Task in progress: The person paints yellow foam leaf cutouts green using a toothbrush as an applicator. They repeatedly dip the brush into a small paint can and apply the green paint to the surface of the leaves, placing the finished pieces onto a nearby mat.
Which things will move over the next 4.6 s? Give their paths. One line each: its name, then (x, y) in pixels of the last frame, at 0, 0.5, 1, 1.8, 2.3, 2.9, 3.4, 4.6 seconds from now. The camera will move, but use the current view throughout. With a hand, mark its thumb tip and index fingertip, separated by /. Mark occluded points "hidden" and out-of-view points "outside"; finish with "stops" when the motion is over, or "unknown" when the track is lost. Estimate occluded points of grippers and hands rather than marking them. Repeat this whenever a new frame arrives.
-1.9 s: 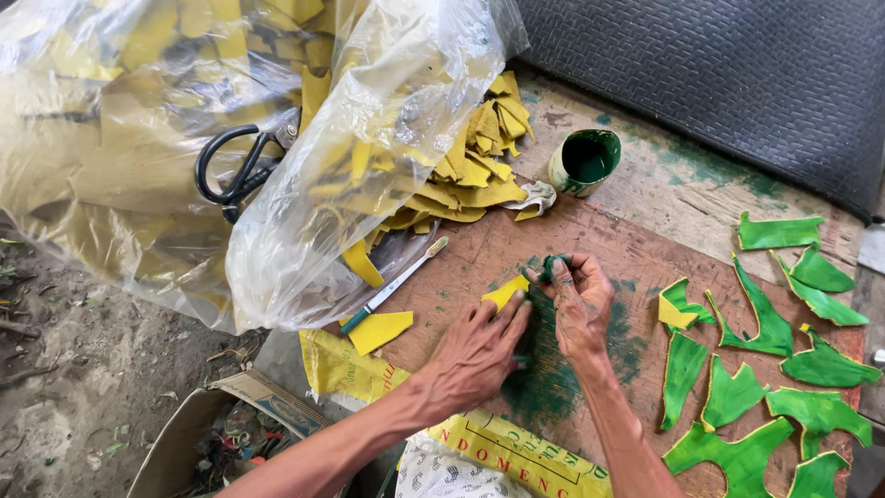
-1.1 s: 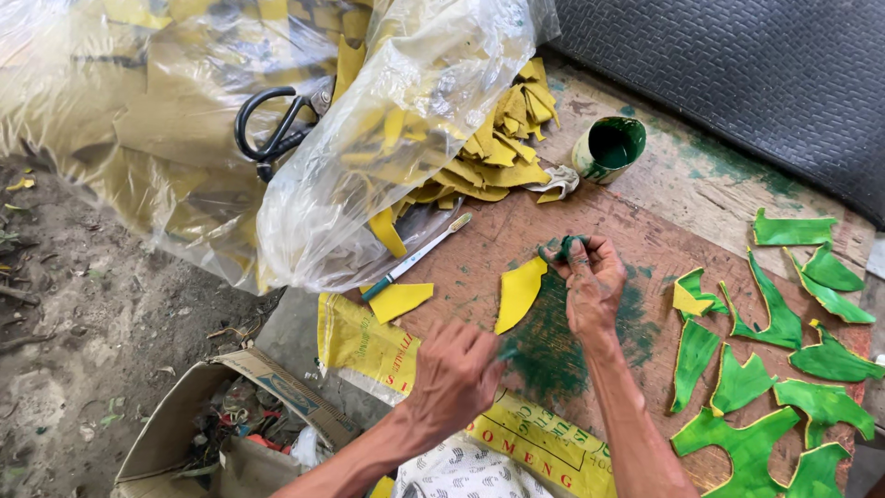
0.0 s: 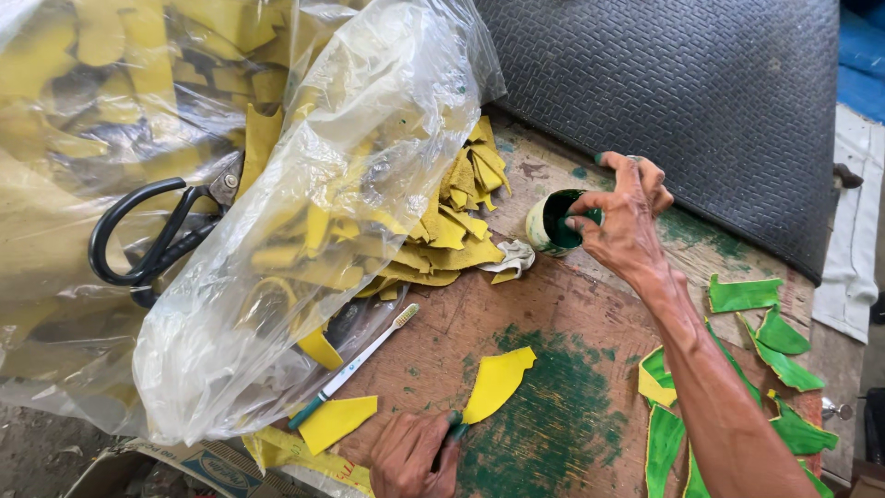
small green-stained sponge dauber: (577, 223) (578, 217) (584, 220) (514, 406) (519, 419) (496, 425) (504, 415) (503, 416)
left hand: (450, 435)/(449, 412) (448, 437)/(449, 409) (456, 443)/(451, 417) (463, 442)/(457, 424) (467, 452)/(462, 419) (449, 438)/(441, 402) (460, 444)/(452, 405) (470, 443)/(465, 426)
right hand: (569, 228)/(573, 217) (574, 227)/(570, 208) (572, 230)/(581, 221) (512, 409)/(520, 401) (513, 422)/(523, 415) (491, 422)/(503, 417) (497, 419)/(508, 409) (502, 410)/(509, 408)

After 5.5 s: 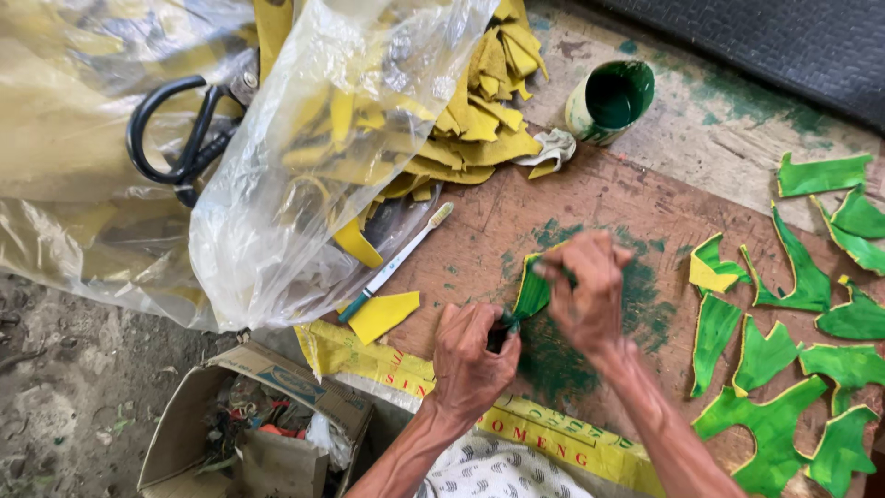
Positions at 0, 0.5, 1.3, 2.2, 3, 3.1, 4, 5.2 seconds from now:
leaf-shaped foam cutout: (534, 284) (534, 277) (537, 276) (544, 274) (545, 269) (551, 266) (545, 279) (548, 267)
small green-stained sponge dauber: (548, 268) (550, 268) (553, 269) (566, 267) (557, 283) (543, 305) (576, 269) (534, 306)
left hand: (514, 329)/(505, 320) (515, 329)/(504, 321) (517, 326)/(506, 319) (516, 329)/(505, 324) (515, 328)/(507, 312) (514, 330)/(507, 309) (507, 331)/(496, 288) (511, 324)/(499, 287)
right hand: (535, 263)/(544, 266) (537, 265)/(550, 266) (544, 258)/(556, 260) (561, 257)/(569, 267) (556, 270)/(568, 275) (537, 302)/(548, 300) (566, 267)/(571, 274) (537, 290)/(546, 292)

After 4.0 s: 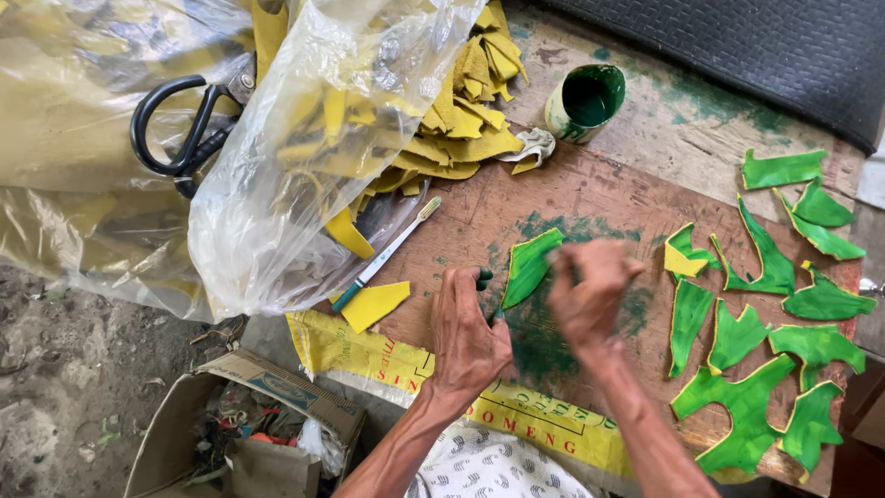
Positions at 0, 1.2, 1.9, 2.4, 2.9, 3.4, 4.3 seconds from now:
leaf-shaped foam cutout: (528, 267) (531, 255) (528, 268) (535, 265) (535, 269) (537, 268) (680, 216)
small green-stained sponge dauber: (557, 259) (519, 295) (554, 230) (578, 243) (556, 265) (583, 219) (745, 307)
left hand: (494, 318)/(482, 276) (497, 312)/(485, 275) (500, 315)/(491, 295) (501, 313)/(492, 295) (499, 316)/(490, 299) (497, 316)/(488, 299) (633, 243)/(653, 172)
right hand: (548, 257)/(553, 264) (521, 280)/(530, 281) (544, 229)/(551, 241) (577, 238)/(585, 242) (558, 253)/(560, 258) (568, 244)/(576, 249) (737, 307)/(752, 307)

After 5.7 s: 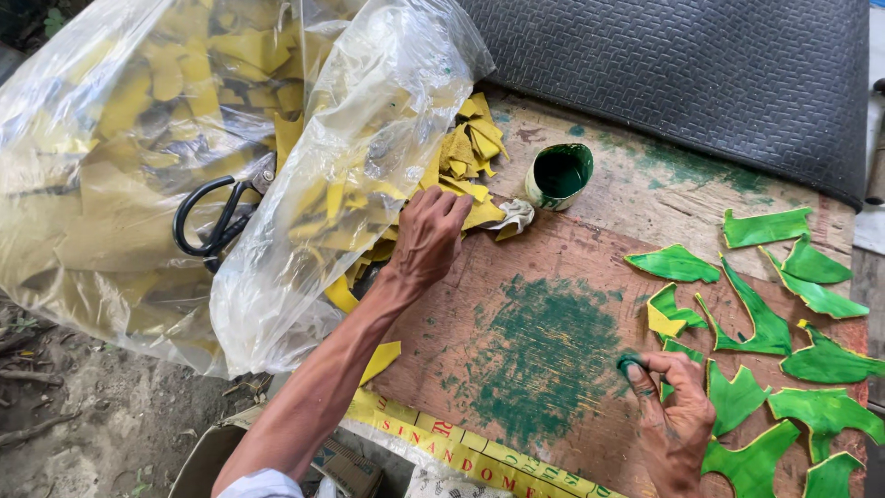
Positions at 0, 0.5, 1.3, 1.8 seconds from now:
small green-stained sponge dauber: (628, 364) (612, 355) (535, 252) (544, 263)
long yellow foam strip: hidden (456, 288) (489, 330) (494, 331)
left hand: (454, 215)/(466, 203) (469, 383)/(475, 371) (530, 407)/(521, 328) (534, 423)/(520, 331)
right hand: (630, 368)/(637, 360) (613, 357)/(621, 350) (543, 253)/(541, 247) (553, 264)/(555, 256)

